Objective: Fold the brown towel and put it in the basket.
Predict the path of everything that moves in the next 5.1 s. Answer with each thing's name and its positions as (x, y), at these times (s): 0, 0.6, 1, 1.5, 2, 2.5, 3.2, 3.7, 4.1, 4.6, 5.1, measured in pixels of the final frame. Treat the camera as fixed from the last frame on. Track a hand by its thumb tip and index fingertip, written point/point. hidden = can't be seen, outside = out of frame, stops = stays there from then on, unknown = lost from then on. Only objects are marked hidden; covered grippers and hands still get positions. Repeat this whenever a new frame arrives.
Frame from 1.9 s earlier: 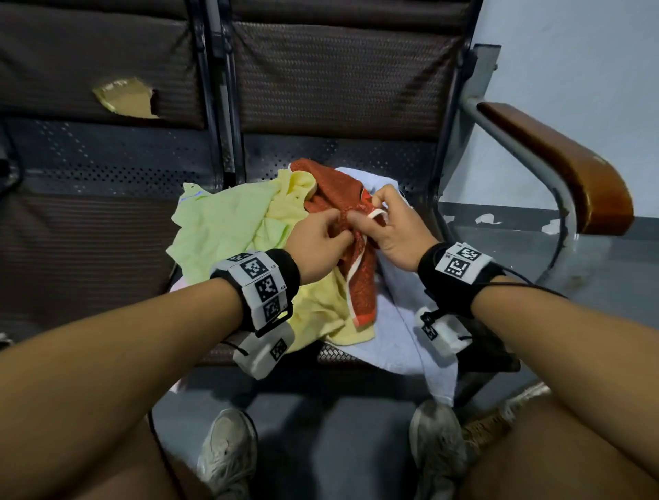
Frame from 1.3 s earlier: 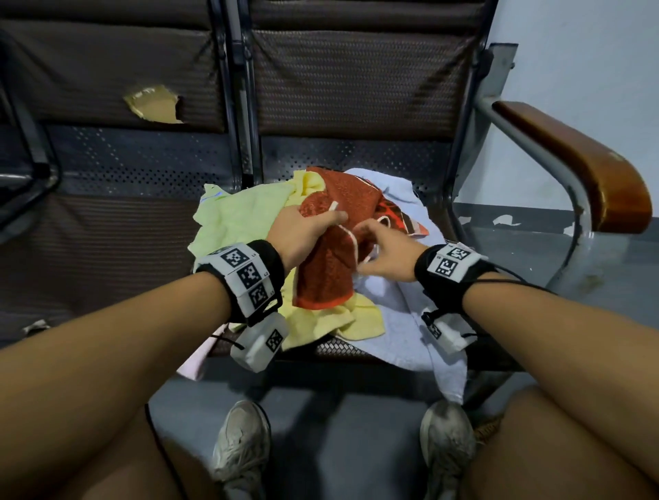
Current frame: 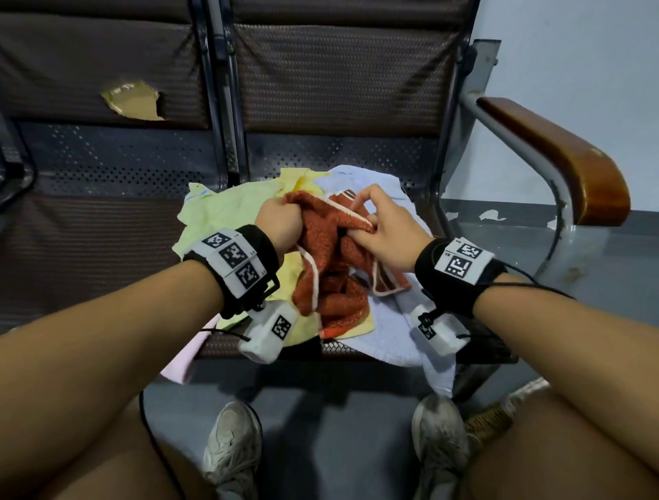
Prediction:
brown towel: (335, 258) (330, 237) (336, 218) (344, 243) (344, 242) (374, 164) (373, 171) (395, 195) (392, 204) (384, 196) (373, 279)
left hand: (296, 210)/(312, 212) (311, 174)/(313, 175) (283, 173)/(281, 178) (260, 186)/(267, 193) (239, 186)/(254, 202) (278, 84)/(279, 65) (313, 43)/(326, 71) (348, 113)/(334, 71) (362, 67)/(369, 55) (331, 191)/(344, 179) (335, 245)/(337, 245)
right hand: (355, 231)/(355, 213) (320, 259)/(335, 271) (378, 188)/(373, 211) (393, 234)/(413, 249) (431, 235)/(422, 243) (483, 66)/(499, 100) (437, 42)/(442, 80) (422, 90)/(382, 89) (434, 98)/(453, 98) (427, 191)/(424, 199) (406, 267)/(405, 262)

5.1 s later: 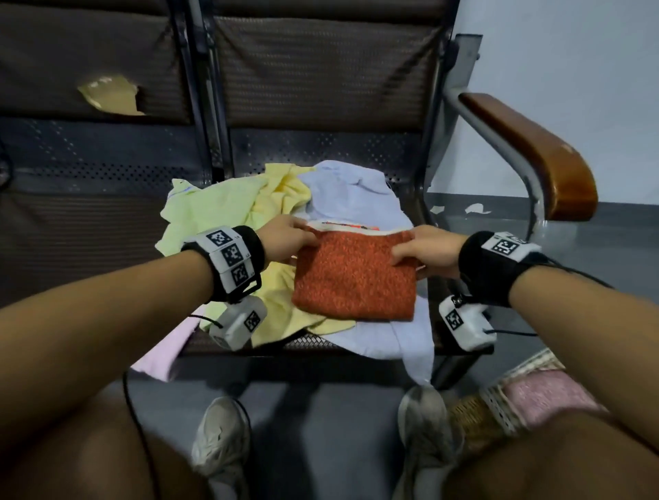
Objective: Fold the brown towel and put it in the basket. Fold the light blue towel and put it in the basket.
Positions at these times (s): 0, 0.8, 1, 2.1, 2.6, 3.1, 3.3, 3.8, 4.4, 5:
brown towel: (355, 274) (350, 259) (350, 252) (371, 252) (453, 274) (604, 412) (575, 404) (571, 401) (528, 390) (528, 390)
left hand: (318, 241)/(320, 241) (320, 302)/(328, 252) (322, 270)/(319, 260) (358, 216)/(349, 200) (438, 310)/(445, 282) (588, 423)/(576, 413) (570, 417)/(543, 391) (572, 420)/(551, 389) (406, 271)/(404, 267) (334, 284)/(329, 277)
right hand: (387, 262)/(386, 257) (373, 299)/(367, 260) (380, 270)/(376, 260) (350, 231)/(359, 205) (488, 243)/(470, 237) (628, 397)/(623, 391) (595, 393)/(583, 388) (581, 382)/(587, 384) (409, 264)/(399, 268) (389, 274)/(400, 252)

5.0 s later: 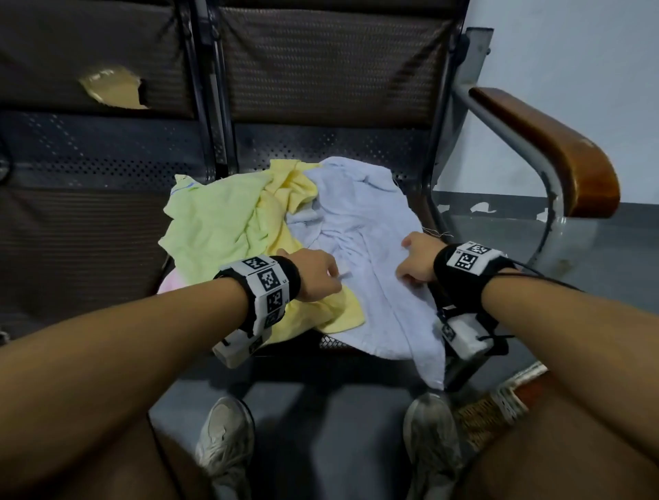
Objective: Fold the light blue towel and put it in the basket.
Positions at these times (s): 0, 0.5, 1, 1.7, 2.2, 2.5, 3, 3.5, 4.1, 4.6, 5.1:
light blue towel: (376, 273) (372, 276) (341, 253) (333, 248) (319, 249) (316, 240) (312, 248) (318, 240) (339, 246) (350, 245) (343, 249)
left hand: (343, 282)/(337, 275) (385, 294)/(366, 258) (348, 236)/(332, 251) (318, 204)/(314, 212) (245, 208)/(255, 199) (268, 196)/(266, 210) unknown
right hand: (398, 273)/(409, 250) (367, 253)/(367, 252) (373, 251)/(360, 241) (368, 246)/(382, 252) (370, 263)/(389, 264) (368, 208)/(376, 209) (344, 261)/(335, 273) (351, 234)/(359, 250) (379, 245)/(411, 254) (406, 242)/(404, 249) (407, 247)/(406, 254)

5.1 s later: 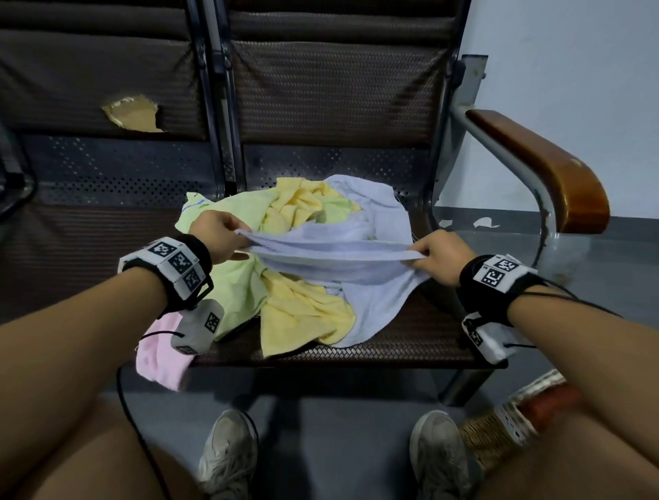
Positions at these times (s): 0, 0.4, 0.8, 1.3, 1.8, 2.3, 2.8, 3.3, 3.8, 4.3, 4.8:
light blue towel: (345, 263) (343, 260) (369, 215) (402, 154) (407, 200) (426, 197) (413, 90) (376, 274) (367, 272) (360, 273) (368, 281)
left hand: (249, 239)/(247, 239) (251, 229)/(244, 226) (262, 194)/(269, 193) (252, 30)/(265, 61) (378, 71)/(378, 107) (357, 121)/(377, 121) (357, 17)/(364, 21) (328, 273)/(329, 273) (328, 243)/(329, 249) (351, 286)/(347, 274) (328, 288)/(327, 285)
right hand: (407, 261)/(406, 268) (425, 241)/(419, 251) (442, 151)/(455, 177) (485, 78)/(484, 112) (410, 92)/(393, 112) (403, 119)/(387, 122) (451, 52)/(454, 73) (409, 277)/(407, 286) (402, 251)/(395, 249) (371, 287)/(375, 283) (403, 276)/(407, 286)

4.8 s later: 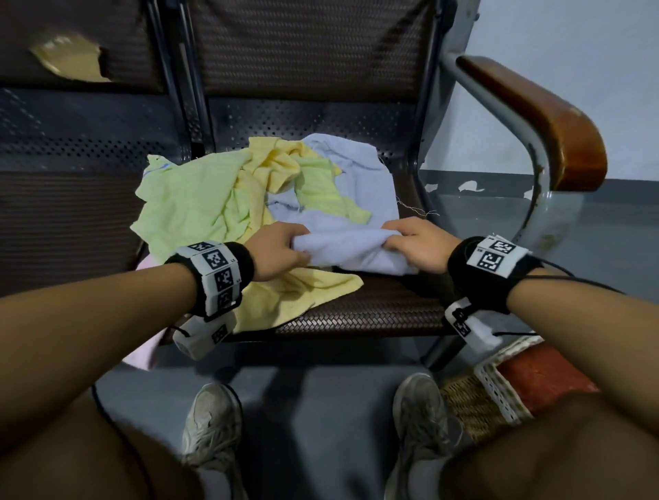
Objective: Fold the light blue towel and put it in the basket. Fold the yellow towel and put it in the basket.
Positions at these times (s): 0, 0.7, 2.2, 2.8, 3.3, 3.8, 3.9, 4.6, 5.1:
light blue towel: (348, 247) (356, 239) (630, 429) (623, 445) (656, 445) hidden hidden hidden hidden
yellow towel: (283, 292) (283, 292) (283, 292) (283, 292) (283, 292) (283, 292) (283, 279) (305, 254) (321, 249)
left hand: (307, 256)/(305, 253) (335, 217)/(317, 225) (598, 425)/(570, 405) (598, 419)/(578, 420) (448, 239)/(452, 238) (274, 271)/(279, 252) (266, 248)/(272, 246) (275, 223)/(289, 187) (304, 212)/(329, 200)
right hand: (387, 242)/(391, 252) (384, 241)/(387, 233) (631, 406)/(626, 405) (613, 398)/(614, 403) (443, 240)/(432, 243) (310, 276)/(310, 257) (304, 260)/(303, 255) (321, 203)/(299, 214) (326, 221)/(320, 185)

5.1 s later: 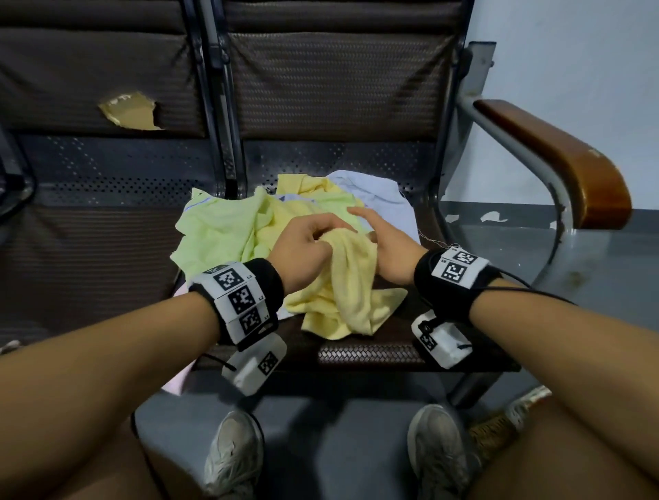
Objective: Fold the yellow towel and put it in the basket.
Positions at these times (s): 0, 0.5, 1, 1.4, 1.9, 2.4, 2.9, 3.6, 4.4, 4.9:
yellow towel: (345, 280) (329, 283) (336, 291) (326, 279) (314, 259) (310, 264) (316, 259) (304, 270) (336, 246) (344, 216)
left hand: (331, 248)/(355, 237) (304, 249)/(326, 242) (334, 264)/(311, 251) (330, 247)/(308, 238) (235, 196)/(249, 187) (243, 199)/(242, 218) (234, 202)/(237, 220) (234, 229)/(243, 227) (224, 173)/(240, 193) (236, 96)/(230, 95)
right hand: (351, 256)/(346, 221) (335, 273)/(324, 269) (320, 261)/(332, 249) (358, 230)/(360, 243) (366, 236)/(371, 252) (335, 247)/(354, 256) (378, 220)/(361, 213) (365, 314)/(350, 302) (407, 189)/(419, 215) (418, 174)/(425, 176)

